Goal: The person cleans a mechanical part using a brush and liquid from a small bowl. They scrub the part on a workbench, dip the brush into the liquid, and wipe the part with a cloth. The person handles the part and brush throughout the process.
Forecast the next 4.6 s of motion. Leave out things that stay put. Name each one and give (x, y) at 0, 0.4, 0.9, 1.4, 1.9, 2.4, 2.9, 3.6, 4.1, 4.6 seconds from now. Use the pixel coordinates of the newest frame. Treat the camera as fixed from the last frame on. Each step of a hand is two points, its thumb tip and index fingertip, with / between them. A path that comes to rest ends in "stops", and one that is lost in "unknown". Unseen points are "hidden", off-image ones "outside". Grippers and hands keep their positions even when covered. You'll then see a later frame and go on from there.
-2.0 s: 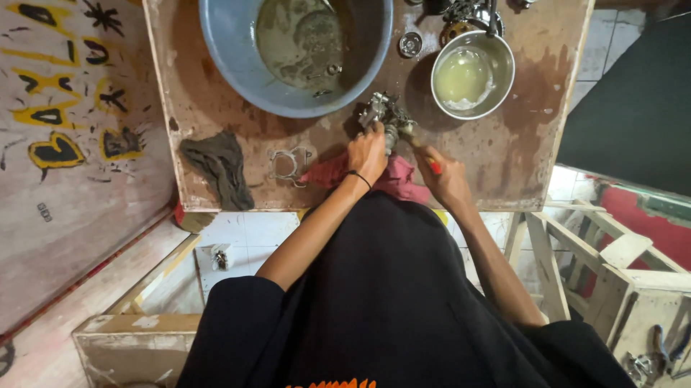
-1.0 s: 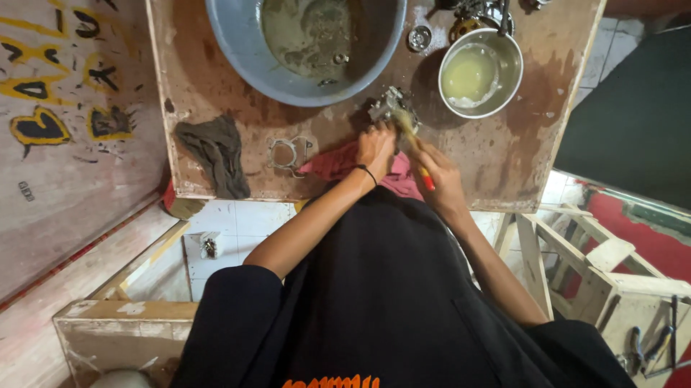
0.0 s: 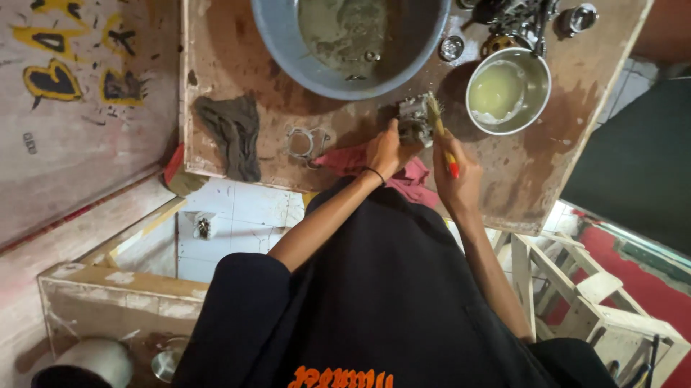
metal carburetor: (416, 119) (418, 116) (419, 125) (423, 126) (415, 130) (417, 130) (422, 134) (426, 123) (424, 128) (414, 120)
yellow paintbrush with red tip: (443, 135) (443, 151) (442, 149) (454, 149) (458, 144) (452, 141) (459, 140) (465, 147) stops
left hand: (423, 142)/(399, 128) (422, 141)/(399, 125) (420, 140)/(399, 124) (421, 128)/(403, 108) (415, 129)/(399, 107) (413, 125)/(399, 119) (421, 128)/(405, 110) (419, 153)/(431, 127) (412, 152)/(423, 128) (403, 138)/(406, 112)
right hand: (436, 145)/(439, 136) (439, 157)/(442, 149) (435, 155)/(438, 149) (445, 147)/(448, 142) (457, 146)/(456, 144) (446, 145)/(445, 142) (450, 144)/(452, 140) (455, 150)/(457, 146) (459, 152)/(461, 146) (467, 151)/(466, 146)

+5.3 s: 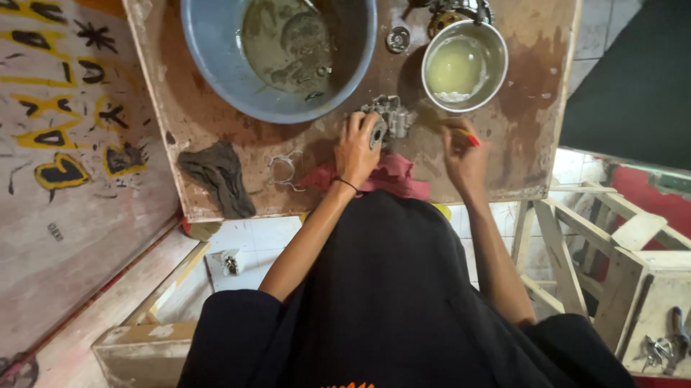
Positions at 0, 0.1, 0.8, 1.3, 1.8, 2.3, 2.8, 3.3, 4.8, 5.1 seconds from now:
metal carburetor: (388, 119) (385, 119) (373, 129) (372, 130) (379, 129) (382, 127) (381, 130) (372, 135) (383, 113) (380, 116)
yellow paintbrush with red tip: (451, 127) (470, 113) (475, 109) (436, 136) (481, 100) (460, 94) (460, 94) (466, 90) (408, 132) (396, 129)
left hand: (379, 141)/(379, 114) (375, 145)/(375, 119) (362, 128)/(348, 118) (365, 134)/(350, 117) (374, 147)/(382, 119) (381, 144)/(384, 118) (378, 144)/(375, 116) (367, 147)/(347, 136) (382, 135)/(360, 103) (380, 133)/(360, 106)
right hand: (443, 129)/(444, 125) (465, 117)/(466, 110) (479, 107)/(478, 103) (436, 137)/(434, 134) (492, 95)/(484, 94) (404, 107)/(407, 135) (407, 111)/(419, 131) (469, 103)/(483, 112) (403, 141)/(405, 133) (393, 140)/(397, 130)

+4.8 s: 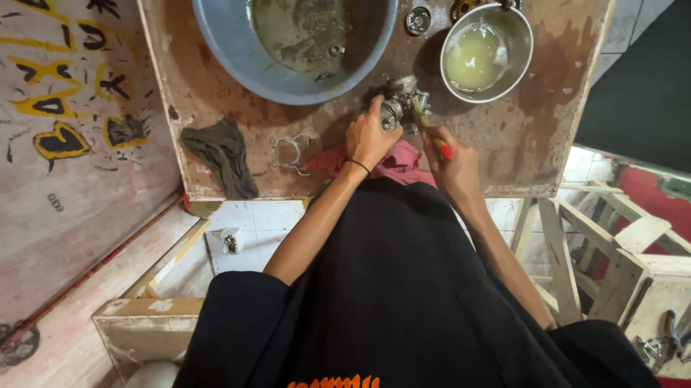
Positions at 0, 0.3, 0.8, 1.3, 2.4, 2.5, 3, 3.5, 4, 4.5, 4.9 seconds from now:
metal carburetor: (403, 106) (399, 108) (399, 109) (402, 109) (391, 113) (397, 113) (402, 117) (399, 117) stops
yellow paintbrush with red tip: (431, 129) (419, 125) (410, 134) (417, 134) (455, 110) (467, 109) (430, 134) (459, 132) (436, 138) (466, 145) (457, 144)
left hand: (400, 128)/(379, 94) (398, 127)/(379, 97) (396, 128)/(376, 103) (398, 135)/(377, 104) (374, 132)/(369, 105) (374, 135)/(373, 106) (375, 132)/(380, 114) (377, 138)/(381, 113) (366, 135)/(372, 117) (360, 119)/(367, 105) (385, 143)/(374, 112)
right hand: (425, 138)/(427, 130) (414, 136)/(419, 126) (405, 142)/(408, 132) (409, 145)/(412, 137) (461, 106)/(456, 107) (463, 105)/(461, 106) (425, 135)/(427, 132) (456, 134)/(457, 131) (438, 141)/(435, 139) (473, 138)/(469, 137) (462, 141)/(456, 141)

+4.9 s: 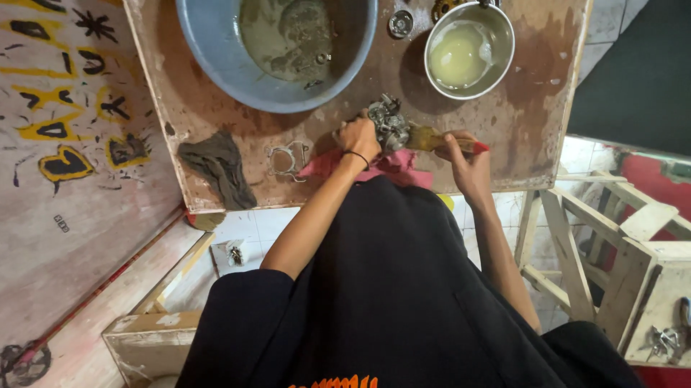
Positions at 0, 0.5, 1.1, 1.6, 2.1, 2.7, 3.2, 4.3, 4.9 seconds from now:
metal carburetor: (388, 123) (392, 121) (406, 112) (400, 107) (388, 105) (384, 113) (381, 115) (387, 116) (382, 100)
yellow paintbrush with red tip: (445, 141) (466, 121) (479, 117) (454, 105) (438, 106) (434, 106) (492, 102) (406, 137) (411, 137)
left hand: (377, 145)/(364, 115) (378, 137)/(372, 99) (398, 129)/(381, 85) (403, 143)/(378, 88) (407, 130)/(367, 76) (389, 121)/(370, 86) (377, 119)/(366, 98) (387, 119)/(374, 92) (377, 104)/(361, 86)
right hand: (449, 138)/(444, 138) (480, 122)/(473, 120) (493, 115)/(488, 112) (476, 111)/(462, 107) (458, 109)/(447, 105) (454, 108)/(439, 104) (518, 108)/(507, 103) (399, 149)/(400, 140) (412, 148)/(415, 141)

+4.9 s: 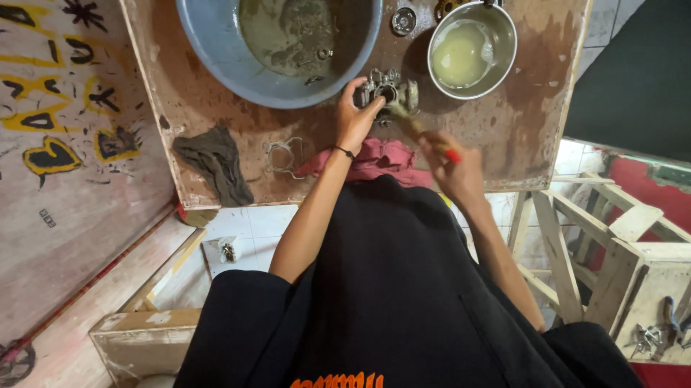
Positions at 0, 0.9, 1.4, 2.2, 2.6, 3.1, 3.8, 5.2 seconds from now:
metal carburetor: (390, 96) (389, 92) (391, 98) (388, 99) (385, 108) (381, 106) (377, 104) (388, 101)
yellow paintbrush with red tip: (422, 134) (430, 146) (429, 148) (435, 142) (442, 125) (451, 116) (413, 131) (442, 143)
left hand: (385, 100)/(369, 81) (385, 93)/(361, 73) (387, 94)/(364, 66) (391, 107)/(359, 90) (390, 115)/(353, 99) (381, 117)/(363, 77) (379, 136)/(355, 78) (378, 129)/(380, 77)
right hand: (423, 144)/(426, 137) (425, 153)/(427, 147) (426, 159)/(427, 150) (435, 141)/(432, 138) (444, 124)/(439, 121) (456, 116)/(451, 113) (413, 134)/(415, 133) (438, 145)/(440, 143)

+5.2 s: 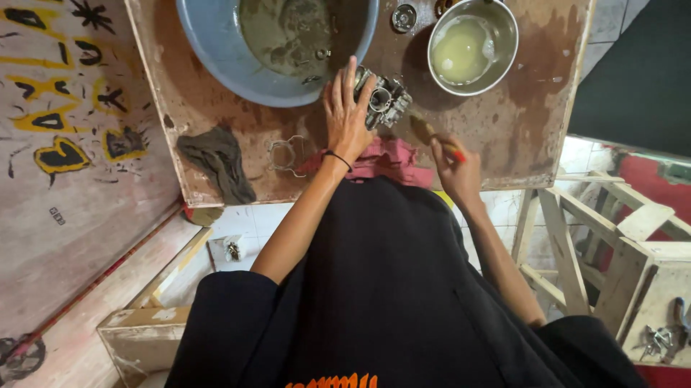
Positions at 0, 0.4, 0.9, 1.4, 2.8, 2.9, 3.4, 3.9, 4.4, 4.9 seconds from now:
metal carburetor: (382, 99) (385, 102) (377, 113) (375, 115) (391, 114) (393, 114) (392, 99) (392, 97) stops
yellow paintbrush with red tip: (437, 141) (443, 139) (434, 124) (430, 126) (435, 112) (446, 113) (427, 144) (430, 142) (428, 139) (428, 130)
left hand: (373, 128)/(374, 75) (383, 131)/(368, 80) (372, 141)/(357, 97) (375, 141)/(369, 87) (380, 124)/(368, 94) (377, 120)/(366, 97) (370, 95)/(364, 100) (366, 98)/(364, 105) (367, 115)/(361, 106) (366, 109)/(360, 103)
right hand: (433, 143)/(435, 141) (455, 138)/(449, 136) (453, 122)/(443, 123) (432, 123)/(429, 122) (435, 109)/(433, 109) (452, 111)/(447, 109) (423, 146)/(425, 141) (425, 145)/(426, 140) (424, 146)/(425, 137) (424, 136)/(425, 128)

